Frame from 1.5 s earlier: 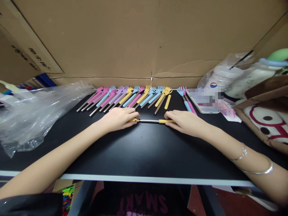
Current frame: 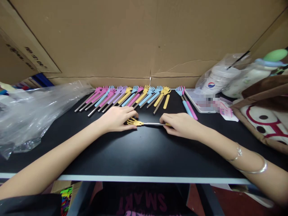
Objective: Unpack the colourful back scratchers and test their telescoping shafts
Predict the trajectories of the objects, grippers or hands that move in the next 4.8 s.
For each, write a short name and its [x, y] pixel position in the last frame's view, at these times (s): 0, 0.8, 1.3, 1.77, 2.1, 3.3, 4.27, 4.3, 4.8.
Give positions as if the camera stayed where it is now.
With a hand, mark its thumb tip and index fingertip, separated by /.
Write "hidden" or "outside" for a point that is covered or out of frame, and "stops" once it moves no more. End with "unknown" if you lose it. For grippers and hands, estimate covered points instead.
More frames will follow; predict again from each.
yellow telescopic back scratcher: [157, 124] [186, 90] [185, 104] [181, 105] [180, 105] [159, 117] [157, 102] [157, 103] [154, 100]
left hand: [137, 127]/[135, 118] [131, 115]/[134, 113] [132, 116]/[134, 113] [132, 116]/[134, 113] [132, 116]/[134, 113] [141, 119]/[138, 117] [100, 100]/[99, 107] [99, 101]/[98, 108] [106, 102]/[101, 108]
right hand: [166, 125]/[164, 125] [193, 95]/[188, 95] [184, 103]/[180, 102] [178, 106]/[176, 104] [177, 105]/[176, 104] [164, 118]/[160, 116] unknown

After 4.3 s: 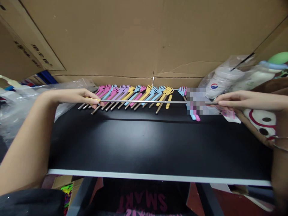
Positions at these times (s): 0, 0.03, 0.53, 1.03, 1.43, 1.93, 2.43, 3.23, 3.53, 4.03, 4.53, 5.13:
yellow telescopic back scratcher: [160, 102] [160, 103] [157, 100] [159, 107] [157, 114] [159, 100] [157, 115] [159, 102] [157, 117] [159, 103] [159, 101] [158, 107]
left hand: [104, 98]/[103, 106] [103, 99]/[101, 106] [110, 100]/[104, 106] [134, 108]/[131, 111] [141, 115]/[138, 116] [116, 103]/[110, 108] [139, 115]/[136, 116] [127, 105]/[124, 107] [140, 119]/[138, 121] [131, 107]/[128, 109] [127, 106]/[129, 103] [128, 108]/[127, 105]

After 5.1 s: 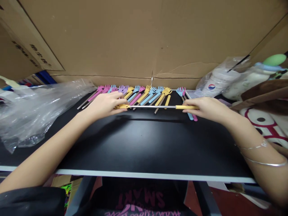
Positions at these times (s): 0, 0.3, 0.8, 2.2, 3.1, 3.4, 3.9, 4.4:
yellow telescopic back scratcher: [157, 107] [156, 108] [155, 108] [160, 112] [157, 118] [157, 116] [160, 108] [157, 106]
left hand: [127, 108]/[126, 105] [127, 109]/[126, 106] [125, 109]/[123, 107] [124, 116]/[120, 120] [138, 120]/[134, 120] [138, 120]/[135, 119] [120, 111]/[117, 112] [127, 110]/[124, 111]
right hand: [183, 111]/[187, 111] [183, 112]/[186, 112] [183, 111]/[189, 112] [196, 119]/[192, 121] [175, 117]/[175, 120] [172, 119]/[172, 121] [203, 112]/[196, 116] [188, 109]/[184, 111]

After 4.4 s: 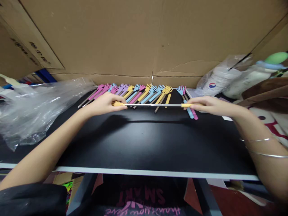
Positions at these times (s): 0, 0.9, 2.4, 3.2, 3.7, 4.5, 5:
yellow telescopic back scratcher: [158, 105] [157, 105] [159, 105] [155, 109] [158, 102] [155, 103] [157, 113]
left hand: [128, 108]/[124, 109] [124, 107]/[120, 108] [122, 109]/[119, 110] [131, 112]/[127, 112] [121, 103]/[119, 104] [126, 103]/[123, 102] [140, 114]/[136, 113]

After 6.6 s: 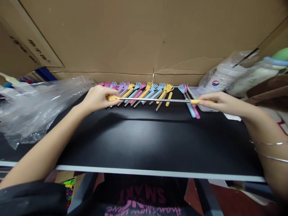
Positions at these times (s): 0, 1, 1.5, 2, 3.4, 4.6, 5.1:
yellow telescopic back scratcher: [159, 100] [163, 101] [158, 109] [159, 111] [159, 102] [156, 103] [158, 112]
left hand: [120, 100]/[116, 100] [123, 105]/[119, 106] [135, 110]/[130, 111] [132, 113]/[129, 112] [121, 104]/[117, 105] [121, 105]/[117, 107] [139, 116]/[138, 113]

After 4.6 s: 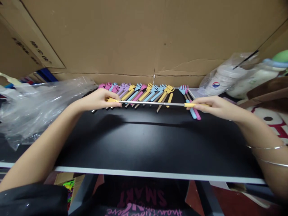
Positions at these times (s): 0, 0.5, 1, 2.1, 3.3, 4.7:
yellow telescopic back scratcher: [157, 104] [159, 113] [158, 103] [159, 105] [161, 105] [158, 107]
left hand: [122, 106]/[118, 108] [140, 117]/[138, 114] [122, 105]/[120, 106] [122, 108]/[120, 108] [126, 108]/[122, 108] [132, 111]/[128, 112]
right hand: [191, 108]/[185, 109] [178, 116]/[173, 115] [196, 106]/[189, 106] unknown

